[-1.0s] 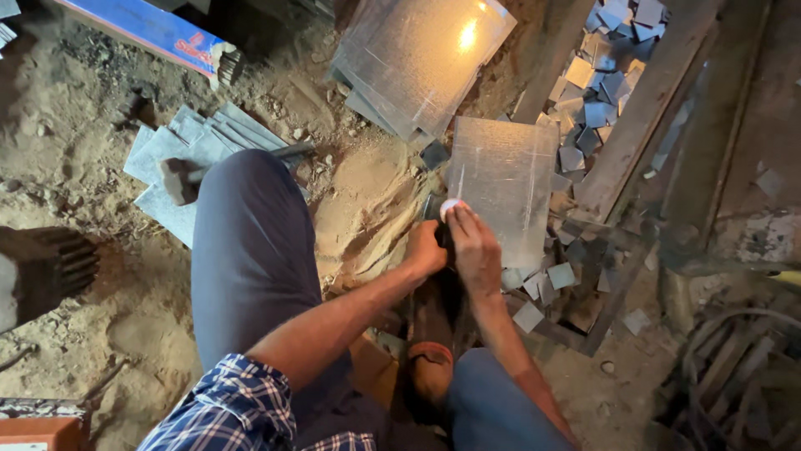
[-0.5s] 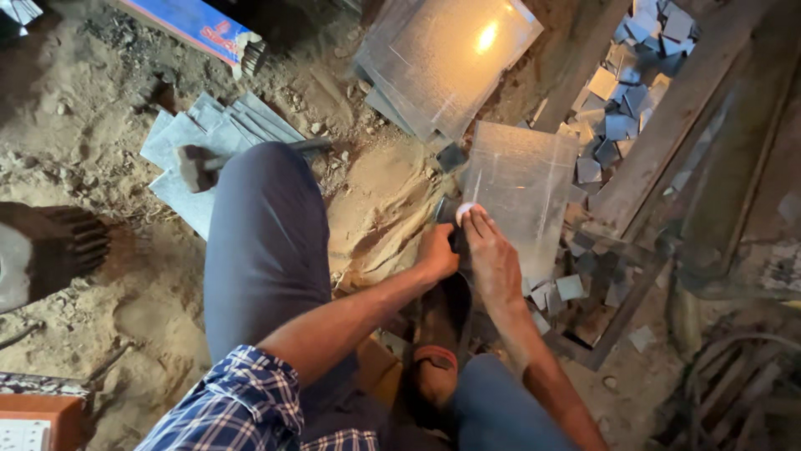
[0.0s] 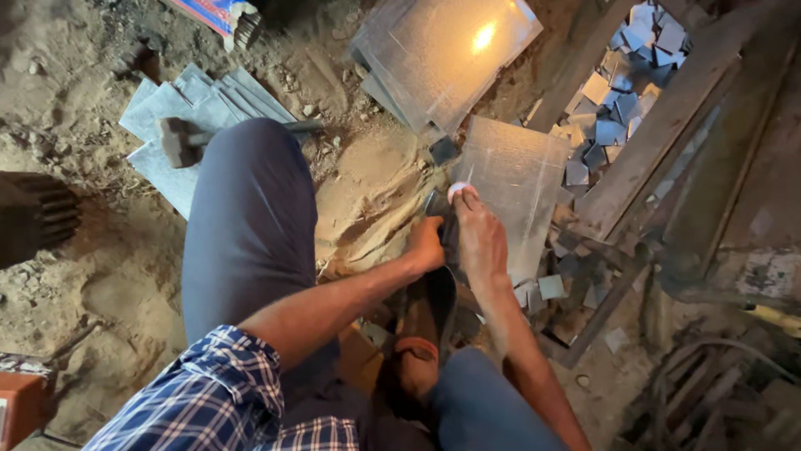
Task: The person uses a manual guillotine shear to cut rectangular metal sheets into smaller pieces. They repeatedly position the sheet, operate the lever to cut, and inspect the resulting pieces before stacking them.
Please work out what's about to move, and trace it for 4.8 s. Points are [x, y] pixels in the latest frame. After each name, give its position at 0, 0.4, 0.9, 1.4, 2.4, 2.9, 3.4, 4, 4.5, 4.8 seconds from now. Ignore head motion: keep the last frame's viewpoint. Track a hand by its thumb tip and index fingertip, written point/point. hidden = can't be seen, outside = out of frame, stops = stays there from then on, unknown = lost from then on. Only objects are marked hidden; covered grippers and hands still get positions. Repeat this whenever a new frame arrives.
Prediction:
small round-ended hand tool: [458, 193] [453, 196] [456, 201] [460, 193] [459, 189] [457, 198] [466, 180] [460, 185] [463, 183] [466, 175]
right hand: [462, 217]/[455, 196] [461, 223]/[455, 196] [468, 224]/[459, 197] [469, 222]/[460, 195] [470, 223]/[459, 194] [471, 218]/[459, 193] [478, 212]/[465, 184] [470, 206]/[460, 184] [473, 206]/[464, 180] [471, 201]/[465, 178]

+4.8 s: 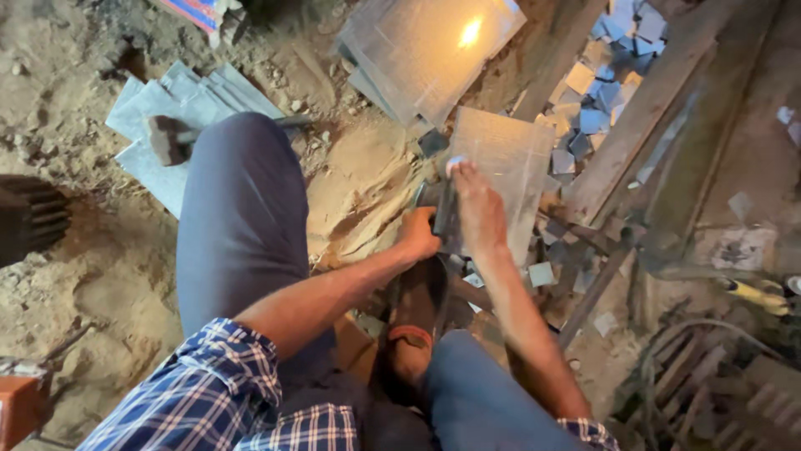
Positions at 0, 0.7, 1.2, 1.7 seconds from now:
small round-ended hand tool: [456, 167] [450, 177] [449, 200] [505, 187]
left hand: [443, 237]/[441, 217] [441, 239]/[437, 219] [439, 238]/[440, 218] [448, 213]/[439, 199]
right hand: [462, 192]/[455, 170] [454, 198]/[449, 178] [461, 218]/[448, 193] [518, 197]/[521, 187]

